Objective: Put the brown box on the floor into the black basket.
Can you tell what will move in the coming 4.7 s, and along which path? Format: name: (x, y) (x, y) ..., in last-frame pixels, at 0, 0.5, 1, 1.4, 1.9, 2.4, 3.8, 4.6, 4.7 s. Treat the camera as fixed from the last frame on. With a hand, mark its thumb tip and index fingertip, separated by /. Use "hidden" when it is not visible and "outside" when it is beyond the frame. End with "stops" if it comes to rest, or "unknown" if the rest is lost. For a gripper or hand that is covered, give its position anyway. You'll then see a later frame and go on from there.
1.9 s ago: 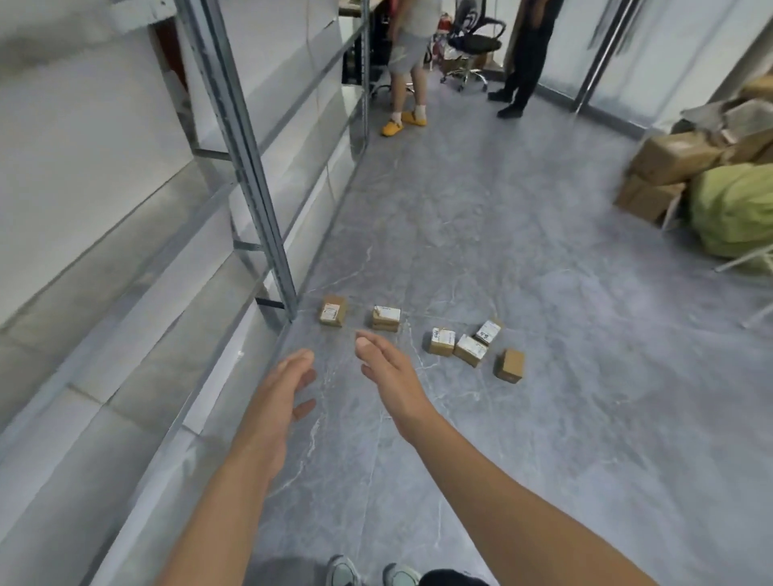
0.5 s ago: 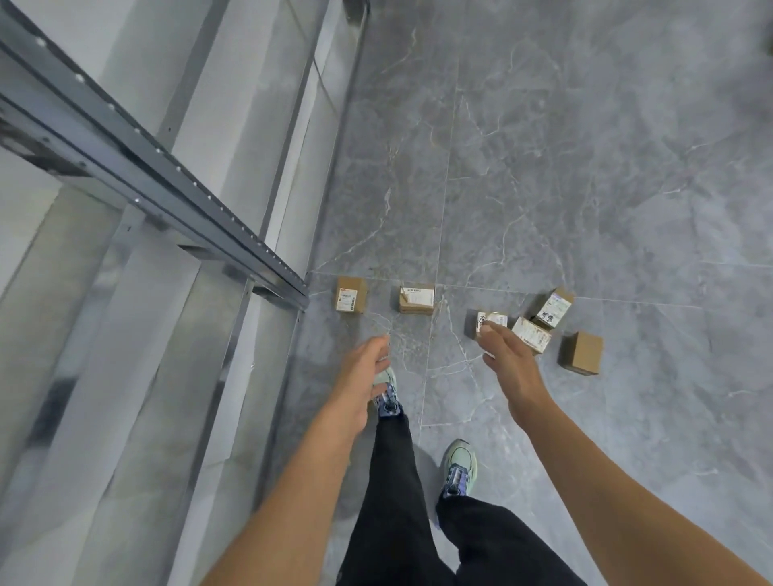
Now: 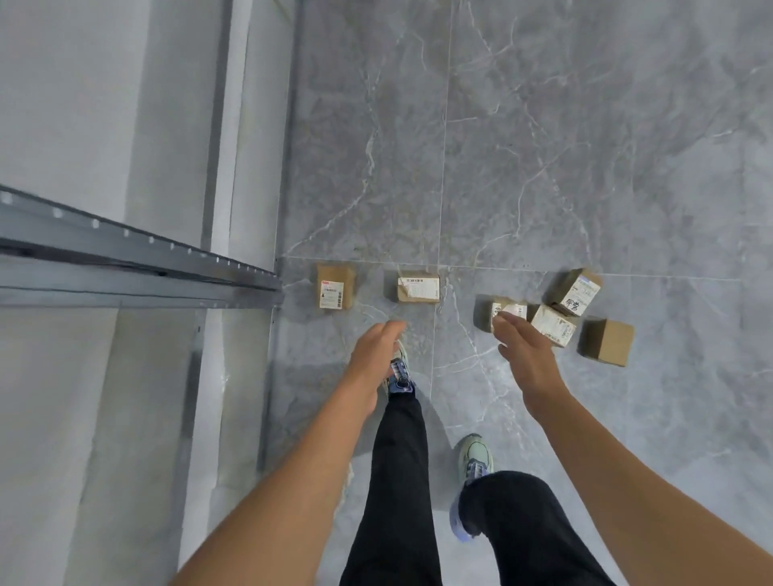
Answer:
brown box with torn white label: (418, 288) (418, 288) (418, 288) (422, 282) (417, 273) (399, 229) outside outside outside
left hand: (402, 323)/(406, 329) (393, 292)/(392, 297) (406, 293)/(403, 288) (403, 283)/(412, 281) (403, 269)/(400, 267) (366, 245)/(365, 226) unknown
right hand: (495, 319)/(495, 315) (449, 288)/(452, 289) (446, 309)/(442, 296) (439, 293)/(437, 280) (434, 280)/(430, 266) (424, 228)/(416, 206) unknown

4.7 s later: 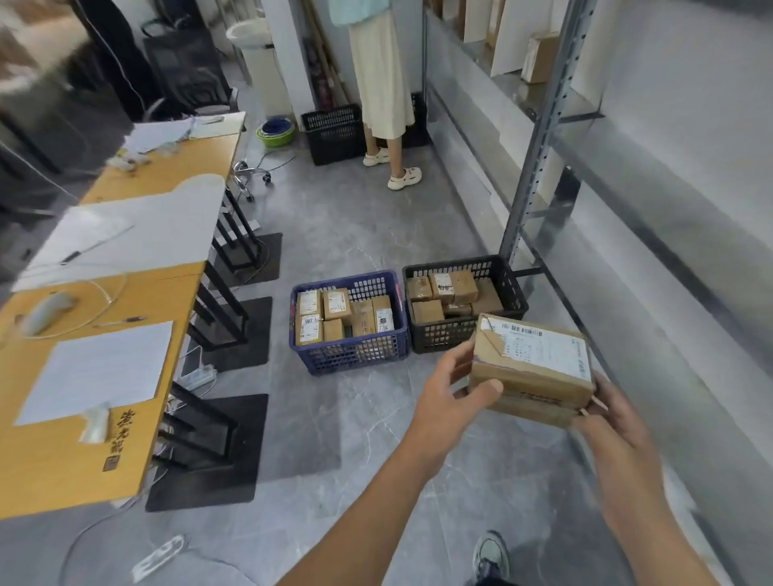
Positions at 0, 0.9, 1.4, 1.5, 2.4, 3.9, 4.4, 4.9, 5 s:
brown box with torn white label: (531, 367) (470, 283) (460, 255) (463, 250) (466, 281) (456, 317) stops
left hand: (496, 383)/(477, 341) (438, 278)/(441, 271) (434, 244)/(433, 245) (441, 238)/(438, 243) (463, 263)/(457, 278) (456, 297)/(449, 309) stops
right hand: (573, 415)/(579, 366) (506, 271)/(497, 269) (485, 238)/(477, 236) (484, 235)/(479, 231) (475, 265)/(470, 265) (463, 307)/(463, 306) stops

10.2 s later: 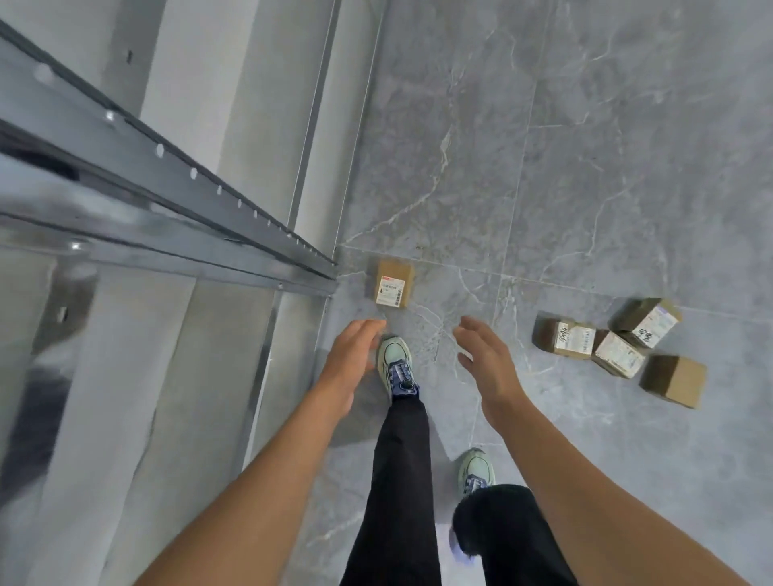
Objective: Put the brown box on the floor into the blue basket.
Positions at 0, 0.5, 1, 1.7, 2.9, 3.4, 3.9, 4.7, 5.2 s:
brown box with red-marked label: (394, 284) (394, 284) (395, 283) (416, 234) outside outside outside outside outside
left hand: (382, 322)/(387, 325) (386, 276)/(386, 281) (386, 274)/(388, 282) (391, 217)/(396, 215) unknown
right hand: (454, 331)/(458, 317) (420, 290)/(429, 289) (405, 288)/(406, 284) (434, 235)/(430, 219) unknown

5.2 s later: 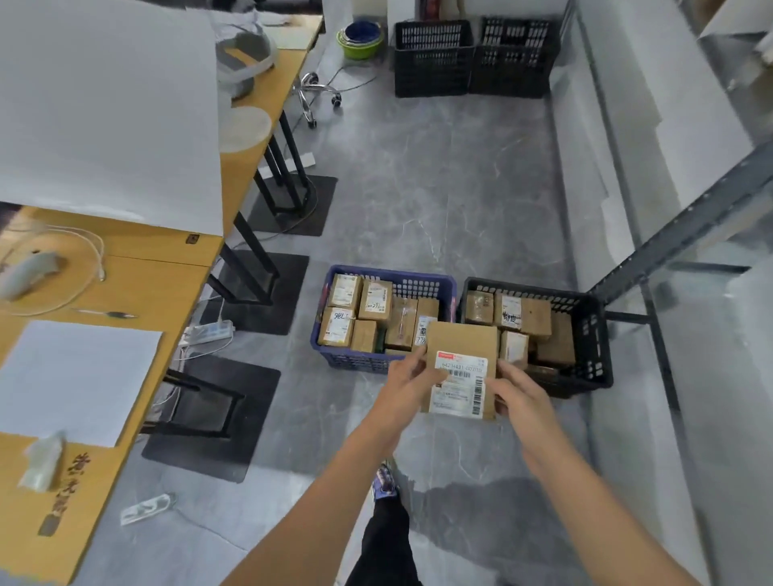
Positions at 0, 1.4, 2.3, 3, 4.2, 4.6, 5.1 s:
brown box with red-marked label: (460, 370) (409, 295) (404, 298) (405, 292) hidden hidden hidden
left hand: (450, 374)/(454, 350) (407, 291)/(405, 295) (410, 300)/(404, 300) (410, 293)/(405, 294) (629, 153)/(633, 158) outside outside
right hand: (489, 380)/(486, 358) (417, 300)/(415, 298) (412, 302)/(412, 302) (421, 296)/(424, 292) (665, 182)/(696, 184) outside outside

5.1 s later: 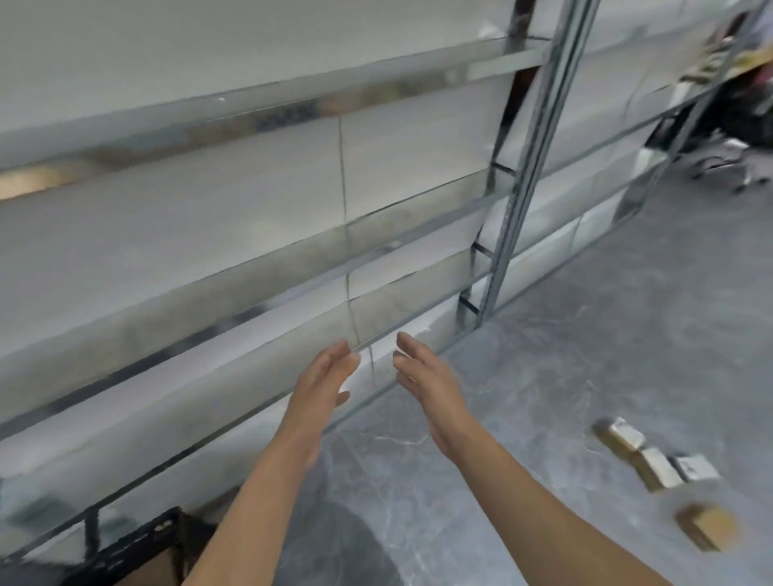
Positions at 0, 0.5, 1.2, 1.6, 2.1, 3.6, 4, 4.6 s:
brown box with handwritten number label: (621, 437) (621, 437) (621, 437) (621, 437) (621, 437) (637, 411) (690, 349) (707, 250)
left hand: (358, 350)/(352, 337) (561, 339)/(554, 332) (640, 343)/(637, 345) (680, 348)/(680, 350) (699, 373)/(694, 379) (644, 390)/(643, 396) (693, 329)/(702, 330) (711, 235)/(716, 231)
right hand: (392, 357)/(396, 332) (580, 358)/(583, 342) (667, 379)/(679, 382) (715, 389)/(721, 394) (727, 407)/(727, 415) (656, 406)/(653, 402) (721, 344)/(715, 342) (752, 251)/(746, 231)

